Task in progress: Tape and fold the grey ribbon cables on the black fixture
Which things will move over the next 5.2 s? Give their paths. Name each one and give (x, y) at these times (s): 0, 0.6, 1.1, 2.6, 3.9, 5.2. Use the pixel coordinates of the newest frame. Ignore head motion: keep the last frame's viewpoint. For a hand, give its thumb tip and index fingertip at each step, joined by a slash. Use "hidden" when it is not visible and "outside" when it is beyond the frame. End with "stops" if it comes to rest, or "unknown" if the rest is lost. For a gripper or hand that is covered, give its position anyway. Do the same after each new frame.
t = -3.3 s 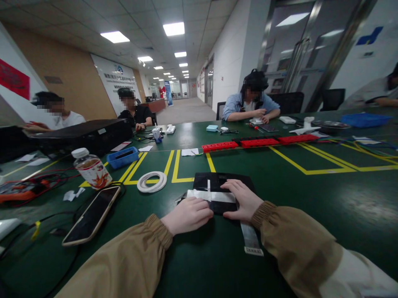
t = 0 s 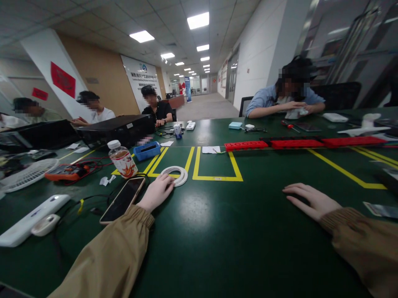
left hand: (174, 183)/(176, 183) (178, 182)/(174, 183) (179, 182)/(175, 183) (175, 185)/(181, 181) (180, 185)/(179, 186) (186, 180)/(182, 182)

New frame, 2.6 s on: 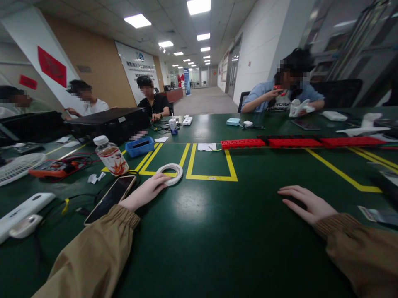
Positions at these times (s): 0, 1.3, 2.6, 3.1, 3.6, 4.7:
left hand: (167, 185)/(174, 180) (172, 185)/(171, 185) (179, 180)/(175, 182) (177, 183)/(176, 181) (178, 183)/(174, 182) (172, 183)/(176, 182)
right hand: (284, 199)/(278, 195) (285, 199)/(277, 194) (285, 199)/(278, 193) (280, 204)/(271, 198) (275, 214)/(263, 208) (276, 216)/(265, 209)

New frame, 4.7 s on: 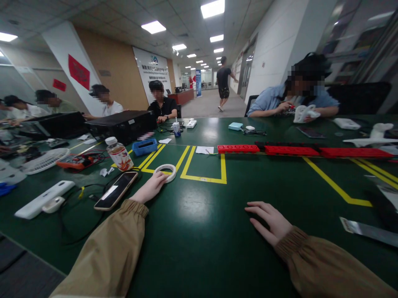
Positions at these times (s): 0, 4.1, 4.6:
grey ribbon cable: (391, 197) hidden (251, 201)
left hand: (166, 180)/(170, 180) (203, 199)/(204, 197) (196, 186)/(200, 200)

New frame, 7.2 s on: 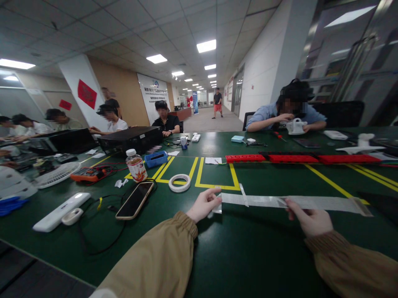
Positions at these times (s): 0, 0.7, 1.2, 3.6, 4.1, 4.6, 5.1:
grey ribbon cable: (279, 202) (272, 201) (263, 198) (269, 219) (268, 220) (268, 216) (268, 209)
black fixture: (384, 207) (384, 207) (384, 207) hidden hidden (369, 205) (263, 198)
left hand: (224, 198)/(222, 193) (219, 192)/(216, 196) (215, 189)/(213, 193) (238, 216)/(235, 202) (236, 216)/(238, 202) (237, 217)/(237, 201) (236, 212)/(235, 195)
right hand: (287, 199)/(288, 212) (282, 202)/(277, 201) (280, 205)/(268, 198) unknown

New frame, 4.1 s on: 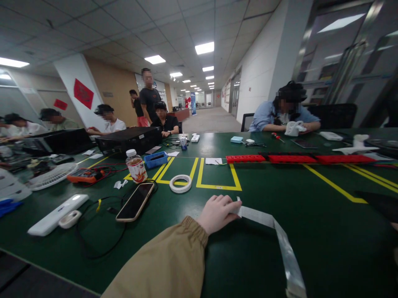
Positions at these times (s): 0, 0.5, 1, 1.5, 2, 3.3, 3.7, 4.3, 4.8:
grey ribbon cable: (271, 220) (271, 215) (272, 209) (272, 214) (268, 217) (263, 222) (266, 224) (270, 233) (271, 236)
black fixture: hidden (368, 204) (265, 198) (256, 212) (251, 214) stops
left hand: (239, 216)/(241, 203) (240, 217)/(240, 201) (239, 212)/(238, 195) (238, 215)/(238, 199) (236, 217)/(236, 202) (235, 220)/(237, 206) (236, 219)/(237, 208) (236, 218)/(236, 210) (237, 220)/(236, 216)

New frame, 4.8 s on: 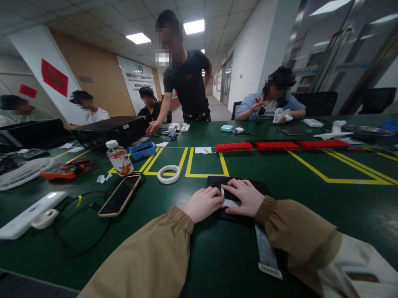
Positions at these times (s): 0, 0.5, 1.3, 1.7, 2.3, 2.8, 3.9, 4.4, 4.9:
grey ribbon cable: (255, 219) (250, 210) (255, 216) (250, 210) (252, 210) (250, 208) hidden hidden hidden
left hand: (224, 206)/(223, 202) (226, 218)/(227, 205) (227, 221)/(229, 206) (234, 226)/(231, 188) (232, 224)/(228, 207) (232, 221)/(228, 214) (227, 215)/(232, 211) stops
right hand: (225, 211)/(221, 186) (231, 216)/(223, 194) (223, 206)/(222, 188) (233, 219)/(229, 190) (240, 223)/(235, 191) (240, 222)/(235, 191) unknown

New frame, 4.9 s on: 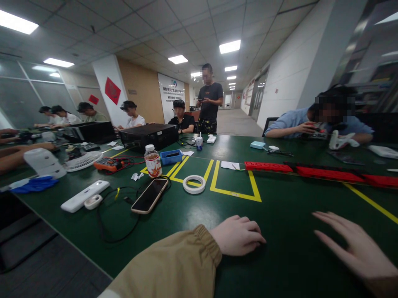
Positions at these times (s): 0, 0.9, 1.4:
right hand: (309, 237)/(301, 221) (265, 279)/(253, 281) (265, 272)/(252, 263)

